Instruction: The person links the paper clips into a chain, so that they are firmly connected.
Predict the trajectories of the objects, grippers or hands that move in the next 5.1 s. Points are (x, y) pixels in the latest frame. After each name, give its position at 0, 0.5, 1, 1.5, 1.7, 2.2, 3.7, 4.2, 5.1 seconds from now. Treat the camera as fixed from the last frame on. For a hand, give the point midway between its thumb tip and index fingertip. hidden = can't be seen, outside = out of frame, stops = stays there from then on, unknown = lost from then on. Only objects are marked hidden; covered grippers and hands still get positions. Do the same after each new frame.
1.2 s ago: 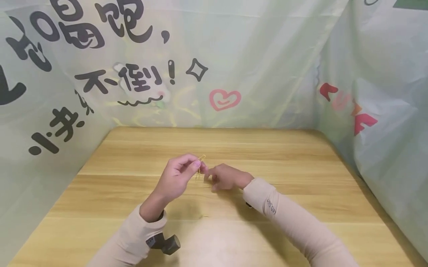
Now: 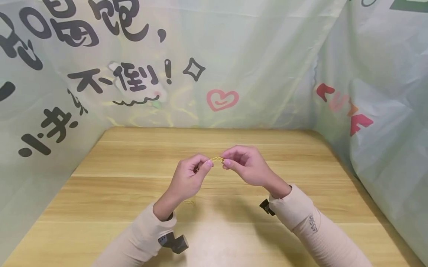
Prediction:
single yellow paper clip: (221, 159) (223, 161) (225, 158) (225, 155) (227, 156) (228, 158) (235, 150) (228, 158) (225, 164)
left hand: (215, 166) (215, 167) (216, 168) (217, 169) (217, 169) (217, 169) (219, 171) (220, 169) (223, 171)
right hand: (227, 163) (228, 162) (230, 158) (231, 157) (230, 157) (231, 159) (234, 150) (233, 156) (229, 162)

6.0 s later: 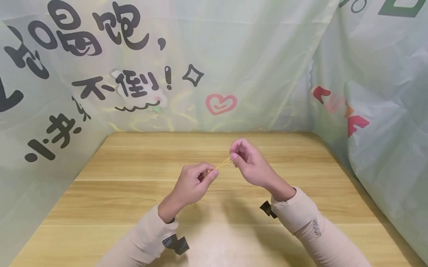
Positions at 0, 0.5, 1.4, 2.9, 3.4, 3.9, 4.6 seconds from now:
yellow paper clip chain: (214, 169) (226, 157) (254, 159) (227, 183) (227, 183) (225, 180) (226, 185)
single yellow paper clip: (227, 159) (262, 142) (252, 147) hidden hidden hidden hidden
left hand: (220, 174) (198, 175) (223, 179) (212, 177) (206, 177) (206, 175) (214, 174)
right hand: (235, 154) (270, 138) (259, 141) (252, 160) (254, 161) (250, 163) (246, 160)

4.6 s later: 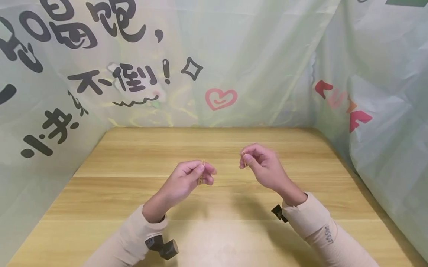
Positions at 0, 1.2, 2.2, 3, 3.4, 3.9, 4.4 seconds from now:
yellow paper clip chain: (225, 182) (223, 186) (221, 187) (219, 192) stops
left hand: (213, 171) (219, 184) (217, 177) (219, 183) (219, 181) (216, 176) (216, 175)
right hand: (246, 157) (227, 168) (226, 171) (225, 173) (228, 171) (230, 168) (229, 167)

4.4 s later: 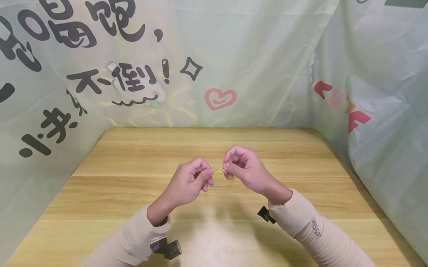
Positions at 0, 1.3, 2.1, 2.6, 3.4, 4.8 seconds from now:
yellow paper clip chain: (218, 190) (218, 191) (221, 190) (220, 190) (223, 179) (217, 187)
left hand: (215, 175) (218, 176) (218, 175) (218, 178) (221, 185) (212, 172)

